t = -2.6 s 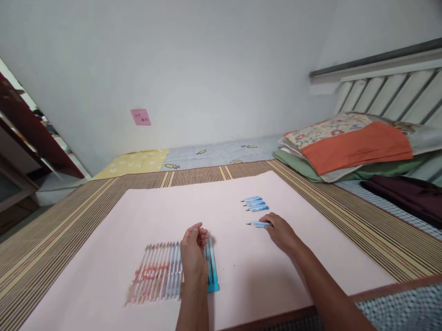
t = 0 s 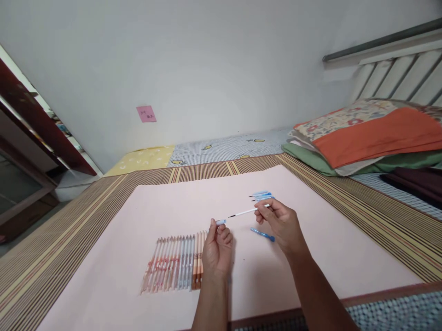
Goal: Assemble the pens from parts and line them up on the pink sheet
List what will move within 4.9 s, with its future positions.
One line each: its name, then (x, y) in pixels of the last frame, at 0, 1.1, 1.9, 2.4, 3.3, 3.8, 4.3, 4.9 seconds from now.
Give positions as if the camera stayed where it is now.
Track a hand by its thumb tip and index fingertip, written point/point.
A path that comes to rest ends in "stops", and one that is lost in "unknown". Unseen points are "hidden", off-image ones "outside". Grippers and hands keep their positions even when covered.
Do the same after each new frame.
white pen refill: (248, 211) (243, 214) (240, 216) (239, 219) (258, 215) (261, 215) (261, 213) (267, 210)
pale blue pen grip section: (220, 222) (222, 220) (227, 221) (223, 225) (236, 223) (219, 221) (230, 222) (231, 223)
left hand: (214, 220)/(217, 226) (217, 218)/(219, 220) (223, 220)/(225, 223) (217, 217)/(222, 227) (238, 225)/(242, 227) (223, 215)/(221, 221) (234, 223)/(233, 229) (241, 223)/(239, 229)
right hand: (258, 204)/(256, 208) (251, 209)/(248, 211) (244, 210)/(242, 220) (246, 213)/(246, 223) (265, 209)/(265, 215) (267, 210)/(266, 213) (268, 207)/(268, 211) (276, 203)/(274, 209)

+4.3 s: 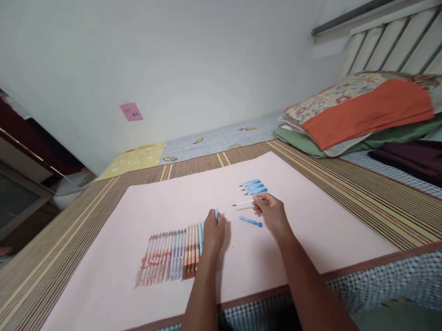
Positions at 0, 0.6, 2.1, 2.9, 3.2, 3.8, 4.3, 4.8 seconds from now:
white pen refill: (247, 202) (251, 199) (225, 213) (220, 217) (220, 220) (219, 221) (219, 219) (221, 218)
pale blue pen grip section: (217, 214) (217, 215) (194, 217) (190, 212) (190, 217) (192, 216) stops
left hand: (222, 215)/(220, 221) (227, 214)/(226, 221) (207, 213)/(207, 212) (191, 209)/(196, 208) (183, 213)/(188, 210) (186, 211)/(190, 211) stops
right hand: (253, 196)/(254, 200) (259, 192)/(259, 197) (234, 213)/(230, 216) (226, 219)/(227, 226) (230, 222)/(230, 227) (229, 224)/(228, 228) (231, 223)/(230, 227) (233, 221)/(231, 225)

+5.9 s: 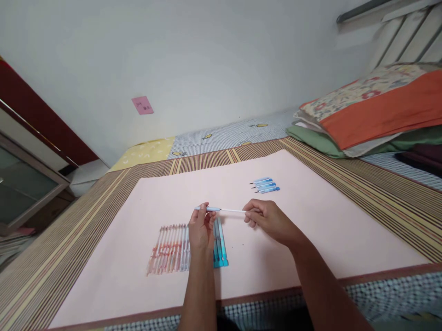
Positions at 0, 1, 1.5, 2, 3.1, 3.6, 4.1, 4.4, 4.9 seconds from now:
blue pen barrel: hidden hidden (262, 218) (253, 209) (257, 196) (257, 197) (247, 200) (243, 201) (241, 199)
white pen refill: (234, 211) (243, 208) (233, 206) (229, 205) (246, 207) (249, 215) hidden hidden hidden
pale blue pen grip section: (210, 209) (246, 227) (235, 225) (229, 217) (244, 218) (246, 221) (242, 232) (240, 231) (239, 226)
left hand: (204, 203)/(206, 203) (246, 217)/(247, 217) (238, 211)/(240, 207) (236, 209)/(236, 210) (245, 212)/(252, 217) (250, 216)/(254, 220) (246, 211)/(249, 219) (244, 213)/(244, 211) (246, 213)/(246, 213)
right hand: (248, 215)/(245, 218) (242, 201)/(238, 204) (255, 200)/(252, 194) (254, 212)/(255, 213) (258, 192)/(255, 193) (252, 200)/(249, 200) (245, 210)/(240, 208) (240, 212)/(243, 214) (241, 204)/(239, 207)

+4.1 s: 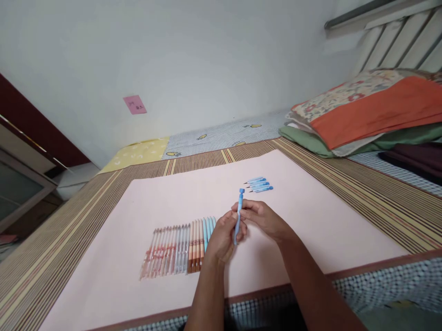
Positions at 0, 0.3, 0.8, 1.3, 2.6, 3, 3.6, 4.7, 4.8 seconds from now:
pale blue pen grip section: (236, 232) (234, 231) (233, 226) hidden (239, 213) (231, 214) (231, 215) (214, 209) (214, 209)
left hand: (239, 211)/(243, 218) (238, 213)/(238, 211) (240, 213)/(239, 213) (242, 213)/(232, 208) (242, 215)/(240, 222) (236, 212)/(235, 216) (235, 213)/(236, 217) (212, 205)/(213, 207) (211, 205)/(213, 208)
right hand: (239, 210)/(234, 208) (234, 212)/(237, 214) (235, 204)/(233, 207) (229, 211)/(239, 215) (238, 200)/(241, 209) (240, 199)/(236, 202) (238, 199)/(237, 205) (255, 193)/(232, 202) (257, 192)/(232, 202)

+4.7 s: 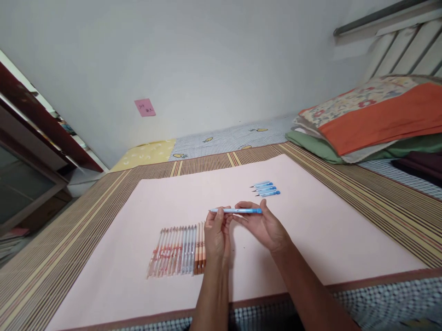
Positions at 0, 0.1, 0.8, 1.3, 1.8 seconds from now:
blue pen barrel: (248, 211) (250, 211) (245, 212) (245, 231) (240, 248)
pale blue pen grip section: (222, 211) (222, 210) (221, 211) (223, 214) (226, 221)
left hand: (221, 207)/(221, 209) (220, 207)/(221, 210) (219, 208)/(219, 211) (220, 208)/(221, 209) (210, 207)/(213, 207)
right hand: (264, 196)/(240, 205) (266, 196)/(240, 205) (259, 203)/(239, 206) (243, 217)/(240, 222) (232, 240)/(237, 239)

